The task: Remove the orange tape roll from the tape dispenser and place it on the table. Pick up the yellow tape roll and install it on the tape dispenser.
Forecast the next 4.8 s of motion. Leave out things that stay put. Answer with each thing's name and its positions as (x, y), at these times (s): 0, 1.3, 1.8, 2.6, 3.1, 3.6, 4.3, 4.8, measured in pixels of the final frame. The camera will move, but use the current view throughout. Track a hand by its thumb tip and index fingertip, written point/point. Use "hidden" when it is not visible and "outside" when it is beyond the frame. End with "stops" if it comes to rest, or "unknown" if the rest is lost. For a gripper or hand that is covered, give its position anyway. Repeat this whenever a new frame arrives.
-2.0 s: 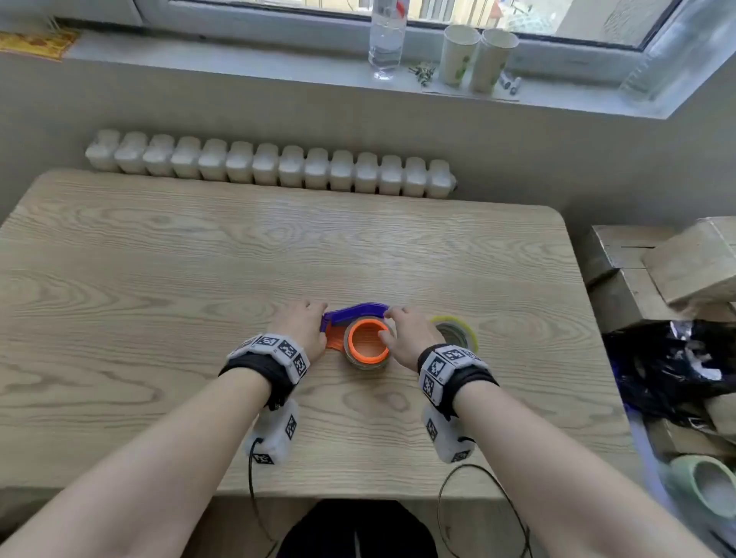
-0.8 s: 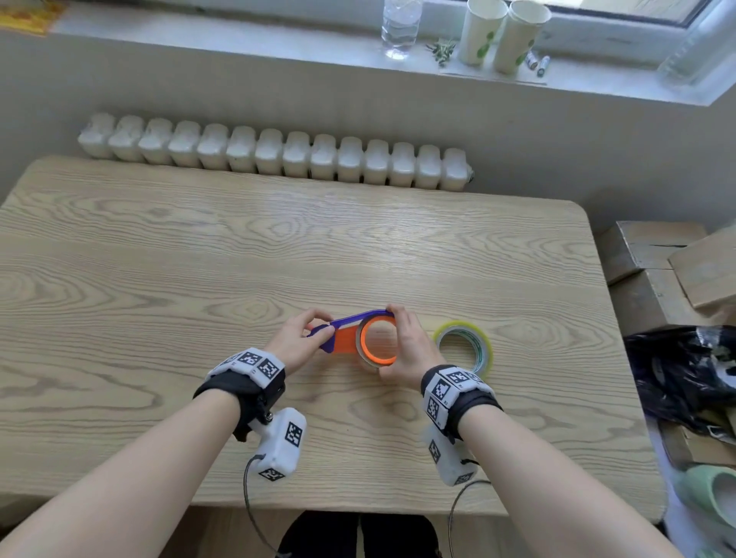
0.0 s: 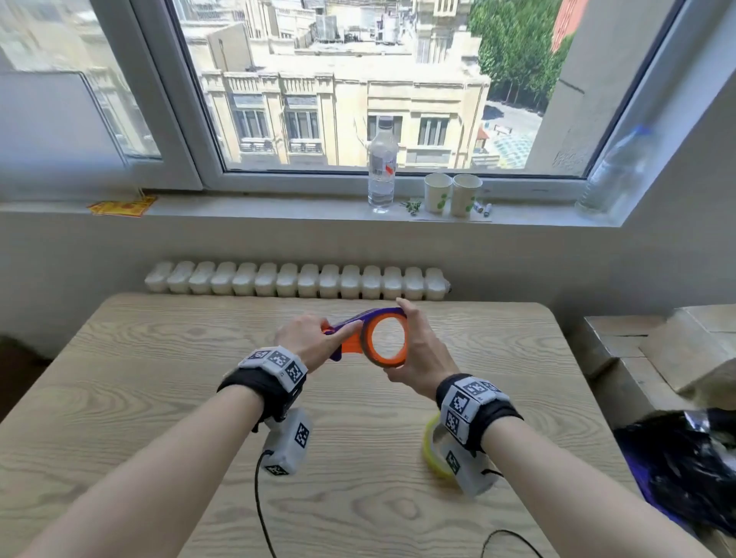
orange and purple tape dispenser: (360, 335) (355, 334) (317, 332) (325, 372) (365, 390) (395, 411) (372, 338) (375, 317)
thin brownish tape roll: (386, 338) (386, 328) (391, 347) (364, 449) stops
yellow tape roll: (440, 445) (440, 445) (440, 445) (440, 445) (440, 445) (453, 436) (454, 310) (409, 295)
left hand: (360, 320)/(331, 349) (344, 312)/(338, 331) (296, 311)/(292, 346) (307, 357)/(303, 384) (352, 372)/(336, 402) (381, 391)/(362, 418) (356, 317)/(343, 350) (364, 292)/(356, 318)
right hand: (392, 372)/(398, 302) (378, 362)/(397, 298) (378, 377)/(405, 326) (361, 480)/(374, 419) (390, 463)/(406, 410) (434, 468)/(455, 412) (433, 339)/(467, 282) (389, 331)/(418, 264)

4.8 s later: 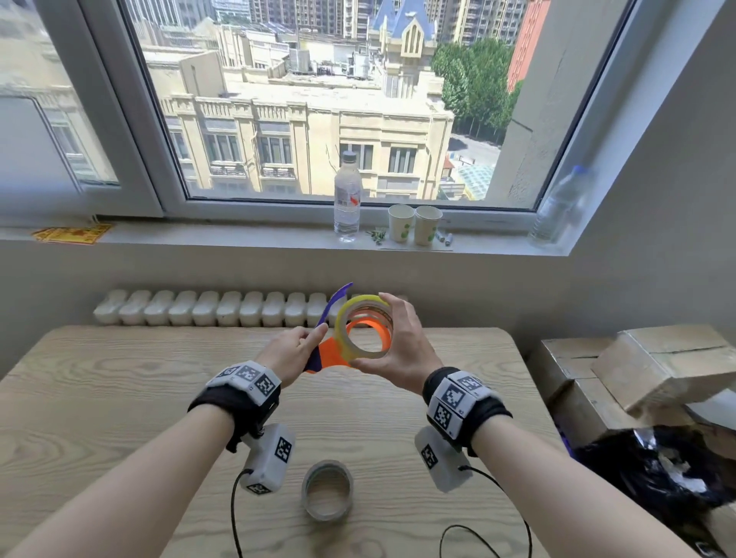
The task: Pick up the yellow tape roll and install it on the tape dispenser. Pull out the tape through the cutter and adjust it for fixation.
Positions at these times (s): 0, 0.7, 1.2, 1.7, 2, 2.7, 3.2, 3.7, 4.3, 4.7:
orange and purple tape dispenser: (336, 349) (334, 347) (331, 351) (337, 359) (342, 315) (343, 295) (345, 289) (352, 296) stops
yellow tape roll: (366, 329) (367, 333) (366, 345) (370, 370) (360, 352) (345, 341) (346, 333) (349, 342) (341, 342) (347, 346)
left hand: (325, 324)/(317, 350) (326, 318)/(339, 315) (321, 322)/(337, 322) (336, 325)/(344, 340) (283, 290)/(310, 321) (344, 329)/(362, 324) (351, 318)/(367, 314) (354, 317)/(371, 315) (345, 312)/(367, 317) (363, 350)/(372, 323)
right hand: (349, 363)/(378, 295) (352, 371)/(383, 296) (364, 333)/(377, 287) (372, 344)/(375, 332) (373, 333)/(382, 331) (360, 332)/(357, 331) (351, 317)/(343, 322) (357, 301)/(346, 326) (348, 321)/(341, 328) (353, 307)/(348, 330)

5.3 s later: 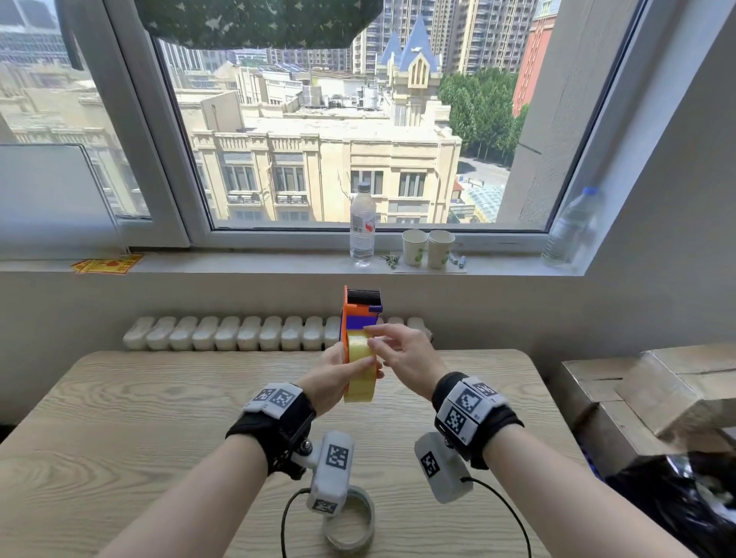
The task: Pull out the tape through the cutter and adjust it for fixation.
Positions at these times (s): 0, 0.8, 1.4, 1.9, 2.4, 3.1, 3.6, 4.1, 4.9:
orange and purple tape dispenser: (361, 321) (366, 323) (375, 336) (375, 336) (372, 339) (377, 340) (374, 338) (380, 342) (383, 327)
yellow tape roll: (359, 366) (363, 368) (369, 379) (361, 377) (352, 376) (356, 384) (355, 380) (360, 384) (364, 370)
left hand: (375, 358)/(381, 344) (388, 372)/(388, 355) (391, 381)/(389, 369) (384, 347)/(378, 367) (377, 349)/(371, 363) (377, 358)/(376, 369) (376, 354)/(377, 364) (381, 360)/(383, 367) (377, 340)/(381, 357)
right hand: (370, 338)/(362, 329) (367, 338)/(372, 340) (381, 324)/(380, 329) (378, 310)/(379, 315) (373, 299)/(375, 305) (394, 300)/(397, 306) (379, 298)/(393, 302) (389, 301)/(393, 295) (380, 369)/(386, 341)

